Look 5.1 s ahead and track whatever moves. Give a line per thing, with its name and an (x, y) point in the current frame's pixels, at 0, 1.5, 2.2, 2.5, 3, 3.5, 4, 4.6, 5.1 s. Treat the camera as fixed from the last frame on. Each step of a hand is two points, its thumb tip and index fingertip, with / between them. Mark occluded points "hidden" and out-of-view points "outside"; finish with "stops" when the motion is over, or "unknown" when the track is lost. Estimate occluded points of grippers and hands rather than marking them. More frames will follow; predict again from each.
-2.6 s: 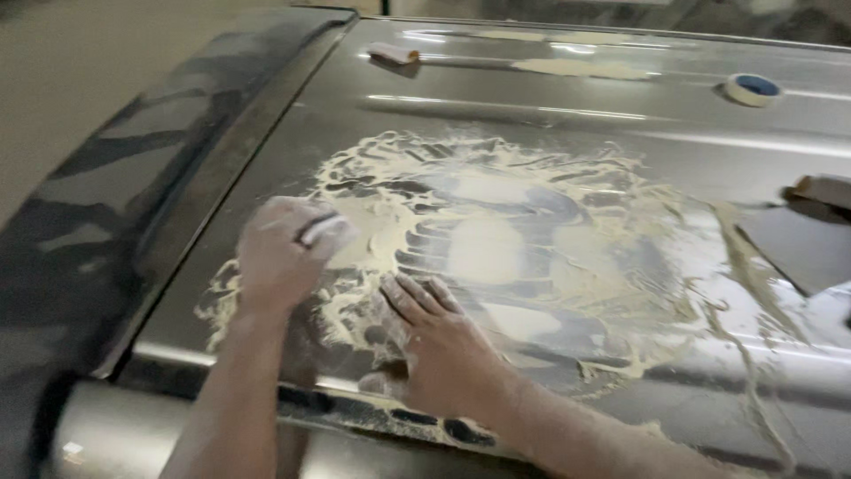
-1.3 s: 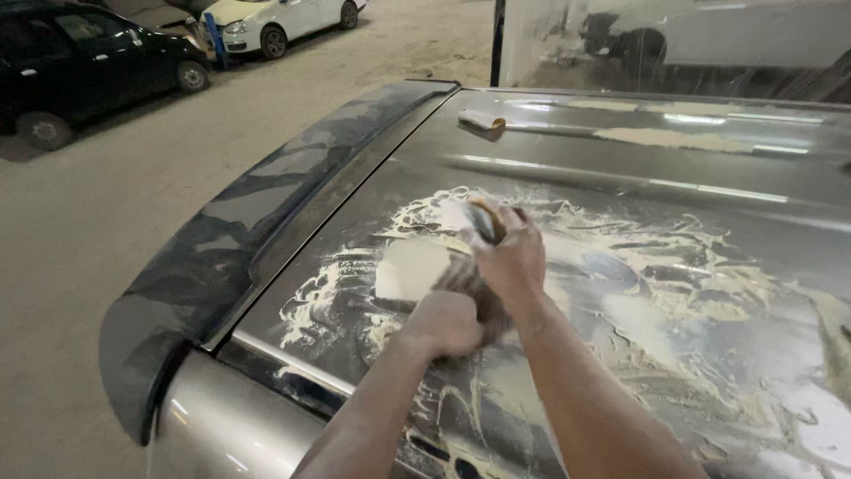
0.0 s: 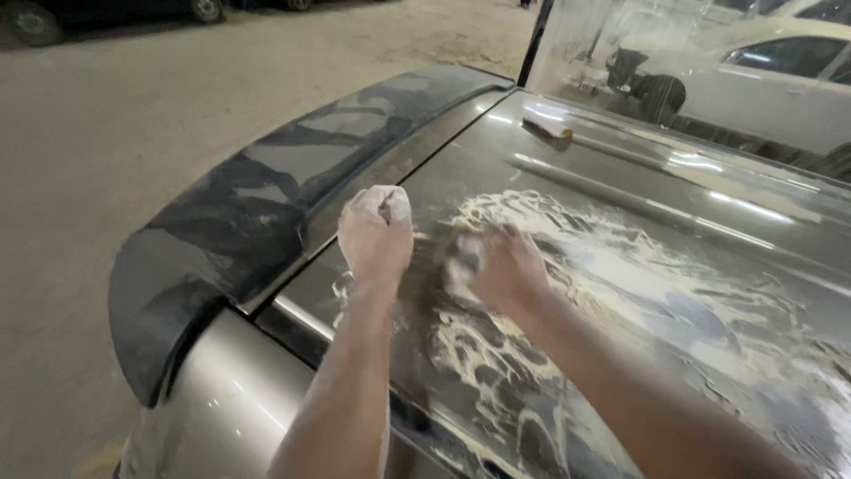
sanding block wrapped in sandpaper: (469, 259) (476, 292) (478, 234) (483, 256) (468, 234) (469, 240) (475, 256) (474, 228) (480, 242)
left hand: (399, 192)/(399, 193) (429, 202)/(430, 201) (429, 199)/(430, 198) (431, 198)/(431, 200) (430, 200)/(429, 202) (430, 201)/(432, 202) (432, 202)/(434, 203) (429, 201)/(430, 201) (434, 207)/(434, 208)
right hand: (447, 273)/(462, 247) (461, 307)/(472, 268) (471, 258)/(479, 225) (471, 274)/(473, 256) (463, 245)/(461, 230) (467, 262)/(471, 234) (473, 279)/(487, 249) (472, 244)/(485, 228) (473, 264)/(487, 243)

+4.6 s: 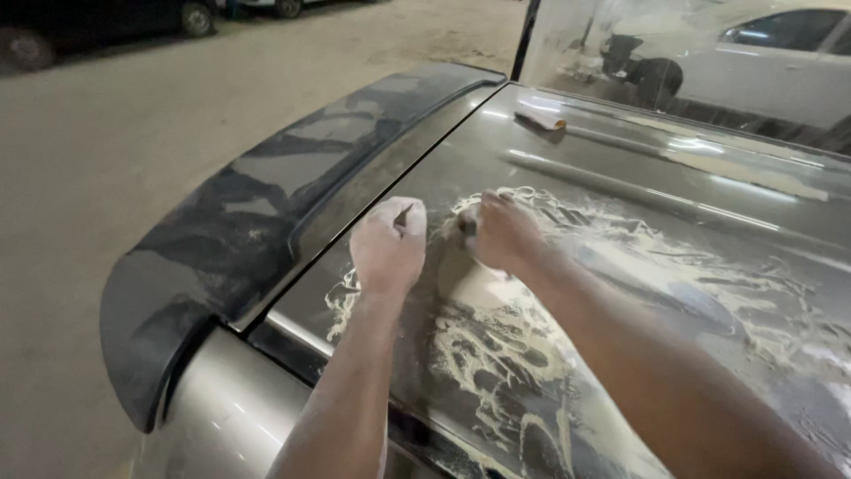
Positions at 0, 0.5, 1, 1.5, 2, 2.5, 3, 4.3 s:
sanding block wrapped in sandpaper: (468, 228) (475, 242) (479, 259) (485, 283) (491, 280) (493, 243) (508, 238) (521, 299)
left hand: (418, 204)/(419, 204) (423, 211)/(424, 210) (424, 211)/(427, 210) (430, 207)/(431, 209) (422, 202)/(424, 202) (421, 201)/(423, 205) (420, 205)/(423, 206) (433, 203)/(440, 203)
right hand: (467, 244)/(479, 227) (469, 265)/(482, 242) (456, 270)/(468, 245) (461, 291)/(470, 282) (472, 278)/(492, 262) (480, 245)/(491, 230) (505, 239)/(505, 228) (507, 299)/(507, 284)

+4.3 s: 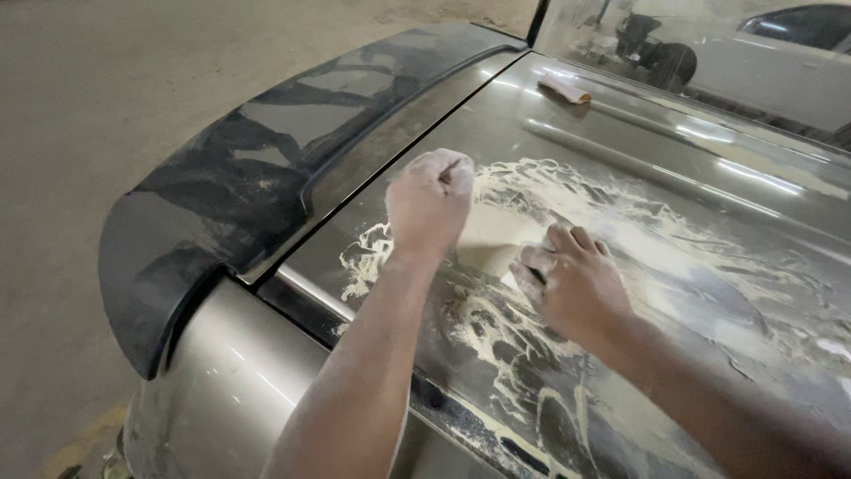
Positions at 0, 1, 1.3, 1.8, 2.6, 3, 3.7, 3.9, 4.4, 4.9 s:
sanding block wrapped in sandpaper: (535, 275) (500, 232) (493, 202) (476, 213) (474, 245) (474, 209) (469, 249) (466, 234) (459, 227) (493, 244)
left hand: (456, 167)/(463, 168) (454, 167)/(454, 167) (459, 169)/(460, 170) (453, 166)/(455, 166) (453, 163)/(453, 164) (447, 160)/(445, 162) (428, 161)/(429, 165) (433, 166)/(427, 173) (472, 233)/(445, 240) (501, 248)/(487, 218)
right hand: (521, 274)/(521, 259) (495, 252)/(505, 212) (481, 203)/(487, 201) (476, 231)/(488, 228) (475, 269)/(480, 249) (472, 231)/(479, 215) (459, 250)/(464, 236) (456, 235)/(466, 224) (490, 212)/(494, 191) (543, 210)/(546, 192)

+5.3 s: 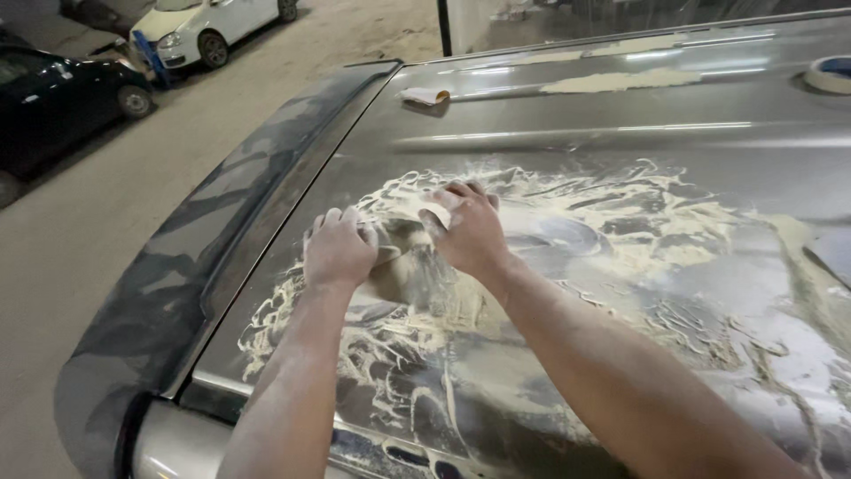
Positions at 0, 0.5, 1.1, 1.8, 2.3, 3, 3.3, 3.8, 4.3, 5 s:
sanding block wrapped in sandpaper: (362, 237) (371, 241) (367, 255) (356, 269) (367, 269) (374, 241) (394, 257) (392, 245) (389, 243) (397, 279)
left hand: (367, 223)/(357, 217) (362, 221)/(355, 219) (358, 235)/(350, 238) (351, 272)/(344, 261) (357, 263)/(351, 252) (377, 245)/(360, 238) (390, 258)/(379, 244) (390, 226)/(380, 221) (387, 226)/(377, 223) (389, 278)/(384, 273)
right hand: (426, 216)/(429, 199) outside outside outside outside outside outside outside outside outside

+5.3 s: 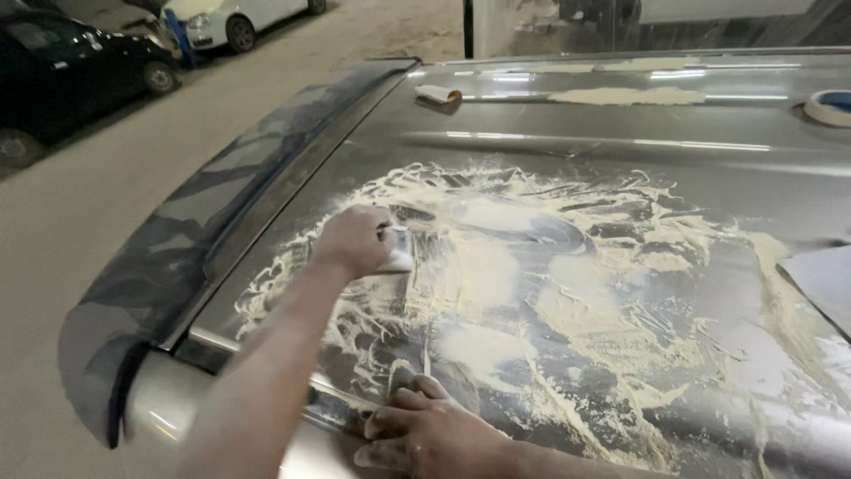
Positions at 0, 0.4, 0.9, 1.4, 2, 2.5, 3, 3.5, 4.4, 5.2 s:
sanding block wrapped in sandpaper: (394, 249) (386, 287) (385, 295) (384, 274) (395, 270) (353, 194) (348, 203) (363, 204) (362, 198) (365, 196)
left hand: (387, 236)/(381, 238) (372, 272)/(371, 274) (374, 281)/(375, 279) (373, 260)/(363, 266) (381, 263)/(380, 256) (337, 169)/(351, 162) (328, 184)/(343, 177) (346, 185)/(358, 178) stops
right hand: (384, 476)/(357, 462) outside/(358, 473) (386, 475)/(364, 472) (400, 467)/(382, 460) (419, 465)/(409, 456) (493, 328)/(541, 269) (427, 311)/(464, 253) (604, 293)/(667, 251) (631, 378)/(689, 316) (506, 337)/(535, 300)

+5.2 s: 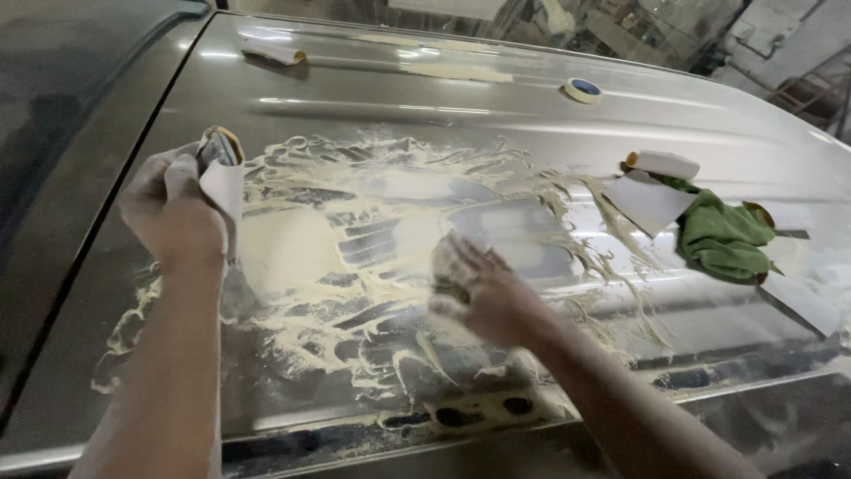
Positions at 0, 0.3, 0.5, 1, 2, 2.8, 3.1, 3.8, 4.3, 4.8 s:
sanding block wrapped in sandpaper: (222, 180) (223, 172) (217, 174) (208, 172) (323, 223) (292, 240) (291, 239) (298, 239) (292, 239) (293, 232)
left hand: (184, 159)/(204, 148) (180, 154)/(201, 147) (174, 155)/(194, 144) (166, 159)/(184, 147) (308, 205)/(303, 199) (266, 277)/(240, 218) (271, 273)/(252, 208) (274, 278)/(265, 216) (273, 280)/(266, 216) (279, 266)/(274, 213)
right hand: (432, 301)/(438, 262) (385, 263)/(424, 211) (330, 284)/(359, 221) (401, 286)/(412, 221) (310, 266)/(323, 181) (322, 280)/(322, 206) (317, 279)/(320, 204) (322, 264)/(303, 221) (330, 254)/(289, 209) (311, 270)/(302, 212)

